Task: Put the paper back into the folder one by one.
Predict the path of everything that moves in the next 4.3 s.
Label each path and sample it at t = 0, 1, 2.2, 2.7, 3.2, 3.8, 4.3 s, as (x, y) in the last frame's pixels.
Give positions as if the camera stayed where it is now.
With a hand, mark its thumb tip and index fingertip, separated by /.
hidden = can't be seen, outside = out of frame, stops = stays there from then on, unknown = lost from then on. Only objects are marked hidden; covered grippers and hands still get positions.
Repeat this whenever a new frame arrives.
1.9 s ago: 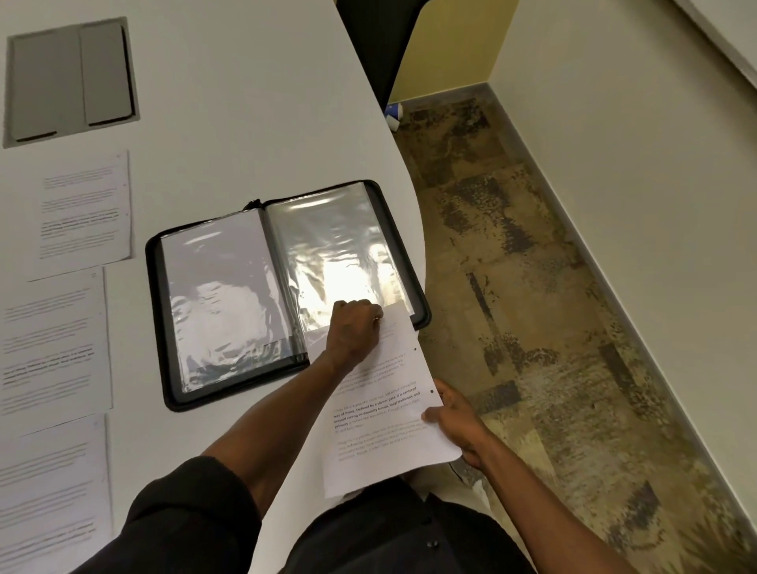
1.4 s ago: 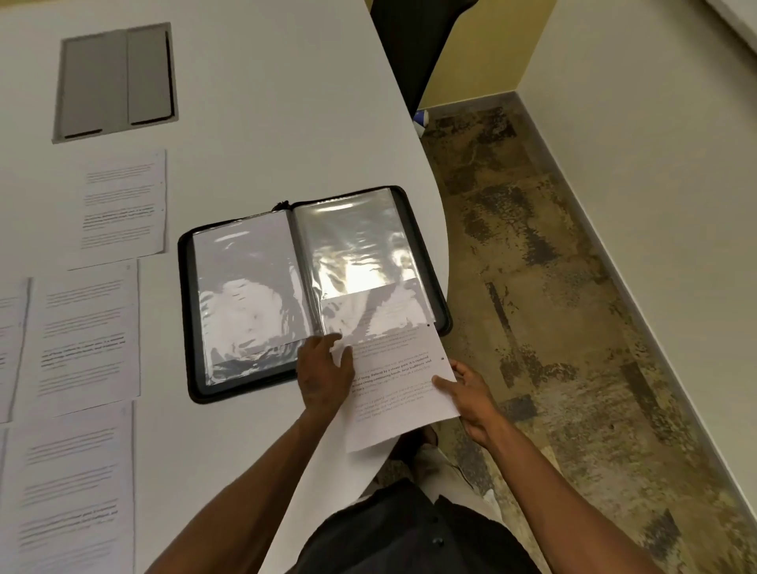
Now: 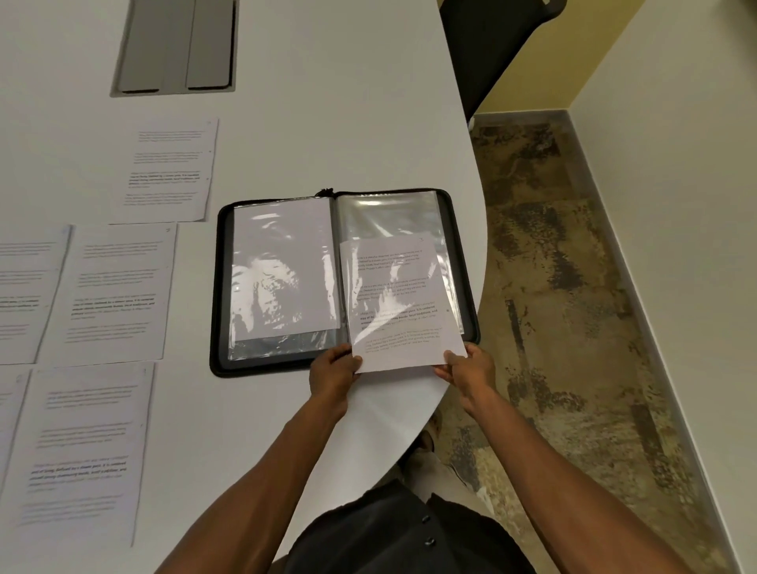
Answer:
printed paper sheet: (400, 301) (397, 293) (400, 282) (398, 269) (396, 255) (395, 255) (368, 240)
clear plastic folder sleeve: (396, 267) (396, 267) (398, 263) (396, 260) (396, 259) (395, 263) (367, 249)
left hand: (358, 362)/(351, 348) (377, 379)/(386, 345) (392, 340)/(390, 328) (398, 341)/(396, 333) (395, 338)/(393, 333) (396, 340)/(390, 317) (365, 296)/(355, 277)
right hand: (446, 353)/(451, 342) (417, 370)/(418, 348) (410, 371)/(416, 338) (397, 340)/(396, 312) (399, 333)/(402, 301) (432, 291)/(442, 286) (372, 268)/(375, 260)

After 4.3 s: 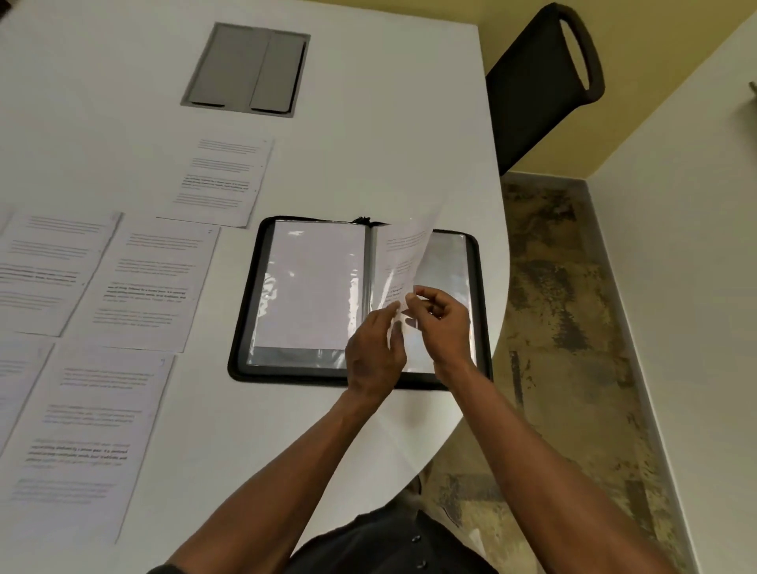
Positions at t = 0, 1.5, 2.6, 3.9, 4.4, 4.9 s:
printed paper sheet: (399, 270) (291, 274) stops
printed paper sheet: (219, 179) (219, 179) (219, 179) (219, 179) (256, 196) (320, 281)
clear plastic folder sleeve: (399, 278) (310, 294) stops
left hand: (396, 322)/(389, 303) (266, 379)/(268, 362) (246, 229)/(239, 211) (235, 222)/(236, 227) (274, 238)/(270, 231) (318, 320)/(310, 307)
right hand: (407, 297)/(411, 290) (322, 382)/(331, 353) (251, 212)/(258, 204) (257, 209)/(255, 211) (282, 206)/(278, 199) (358, 300)/(360, 290)

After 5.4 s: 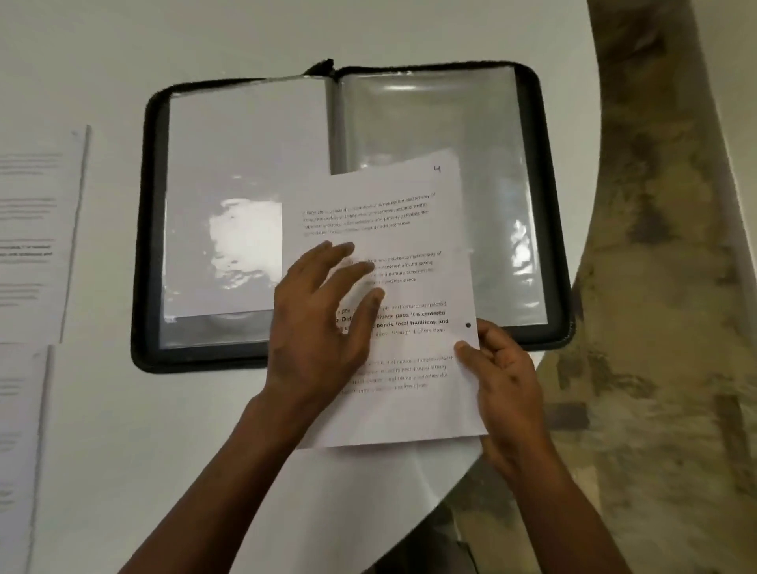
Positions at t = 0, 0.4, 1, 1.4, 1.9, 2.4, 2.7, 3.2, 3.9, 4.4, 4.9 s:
printed paper sheet: (384, 302) (442, 349) outside outside outside outside (472, 539) (452, 517) (463, 527) (477, 500) (475, 437)
clear plastic folder sleeve: (438, 178) (438, 178) (442, 199) (447, 197) (444, 198) stops
left hand: (380, 294)/(369, 266) (421, 300)/(409, 270) (426, 317)/(428, 299) (424, 325)/(417, 329) (430, 315)/(425, 316) (418, 312)/(420, 320) (416, 316)/(412, 328) (478, 316)/(466, 316) (488, 318)/(473, 327) (493, 322)/(474, 330) (447, 381)/(430, 338)
right hand: (464, 347)/(460, 327) (489, 378)/(488, 359) outside outside outside (603, 565)/(599, 538) (537, 535)/(527, 509) (510, 521)/(498, 492) (518, 526)/(502, 491) (536, 474)/(520, 445) (538, 425)/(532, 399)

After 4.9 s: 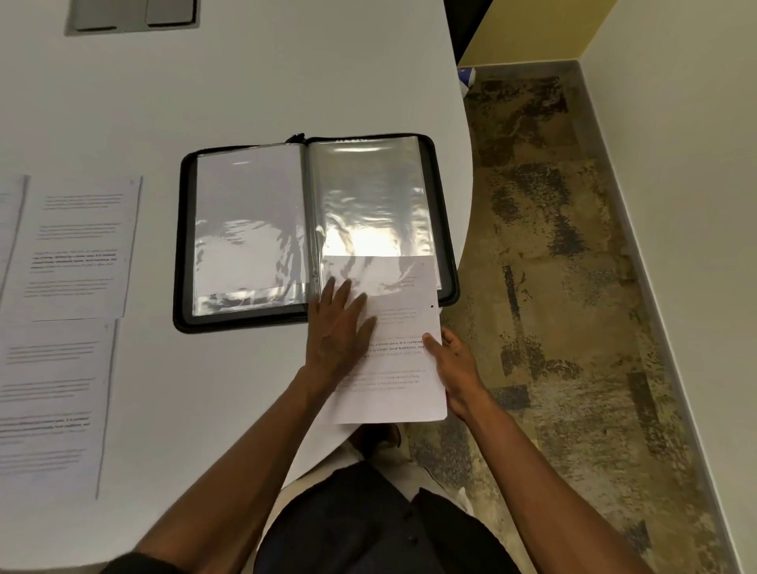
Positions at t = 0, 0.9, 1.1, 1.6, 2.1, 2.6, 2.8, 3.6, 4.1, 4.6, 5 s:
printed paper sheet: (382, 338) (376, 300) (377, 288) (374, 278) (374, 262) (372, 246) (367, 237) (366, 230) (364, 215) (360, 207) (363, 204)
left hand: (373, 319)/(364, 296) (354, 373)/(365, 333) (373, 365)/(368, 328) (362, 349)/(359, 314) (361, 306)/(355, 275) (363, 308)/(359, 278) (364, 308)/(360, 277) (355, 307)/(354, 278) (353, 307)/(352, 279) (346, 292)/(348, 289) (349, 290)/(353, 289)
right hand: (424, 338)/(424, 328) (385, 366)/(397, 323) (398, 359)/(393, 335) (373, 353)/(382, 314) (376, 323)/(383, 291) (374, 313)/(381, 286) (375, 306)/(380, 278) (373, 312)/(375, 295) (355, 319)/(366, 281) (358, 316)/(368, 288) (356, 304)/(360, 274)

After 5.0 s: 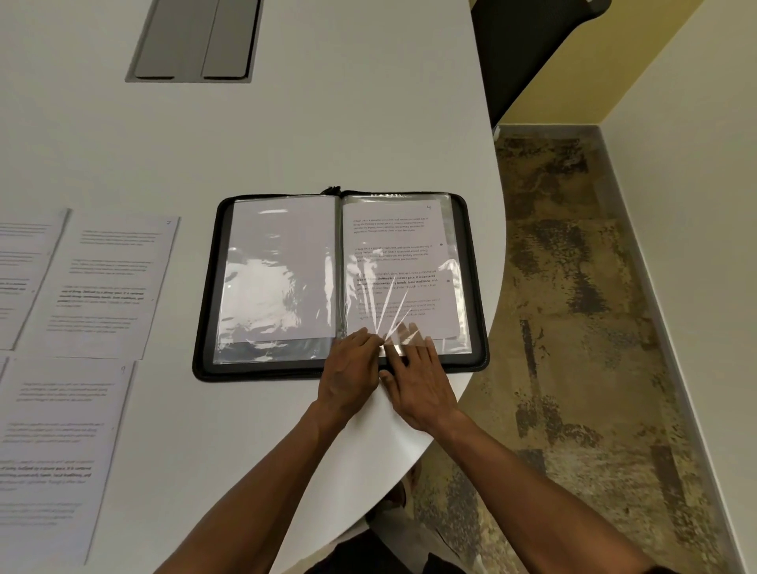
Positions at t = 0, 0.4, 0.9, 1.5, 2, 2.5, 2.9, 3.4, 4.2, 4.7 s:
printed paper sheet: (400, 267) (398, 263) (398, 263) (399, 265) (398, 268) (302, 243) (283, 273) (284, 264) stops
clear plastic folder sleeve: (403, 272) (403, 269) (403, 270) (403, 274) (402, 274) (304, 253) (283, 284) (283, 274) stops
left hand: (377, 352)/(381, 352) (377, 350)/(382, 352) (375, 349)/(382, 351) (369, 348)/(378, 342) (378, 356)/(374, 324) (286, 336)/(279, 319) (225, 368)/(220, 353) (102, 360)/(104, 347) outside outside
right hand: (384, 368)/(389, 335) (381, 350)/(386, 320) (381, 350)/(385, 321) (443, 339)/(458, 333) (440, 320)/(452, 308) (298, 319)/(294, 298) (291, 387)/(292, 342) (154, 350)/(182, 323) outside outside

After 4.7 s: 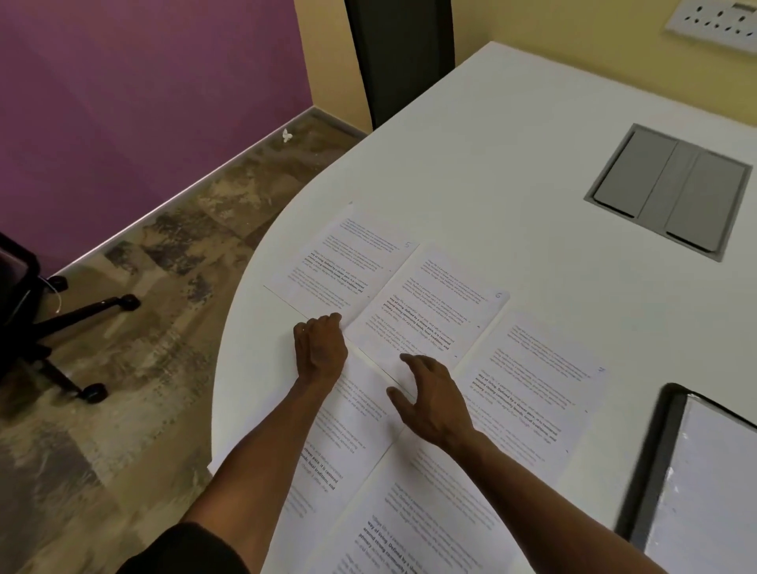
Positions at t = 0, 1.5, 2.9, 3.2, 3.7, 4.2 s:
printed paper sheet: (339, 265) (616, 538) outside outside outside outside
left hand: (334, 329)/(334, 321) outside/(568, 566) outside outside outside outside
right hand: (387, 381)/(403, 350) outside outside outside outside outside

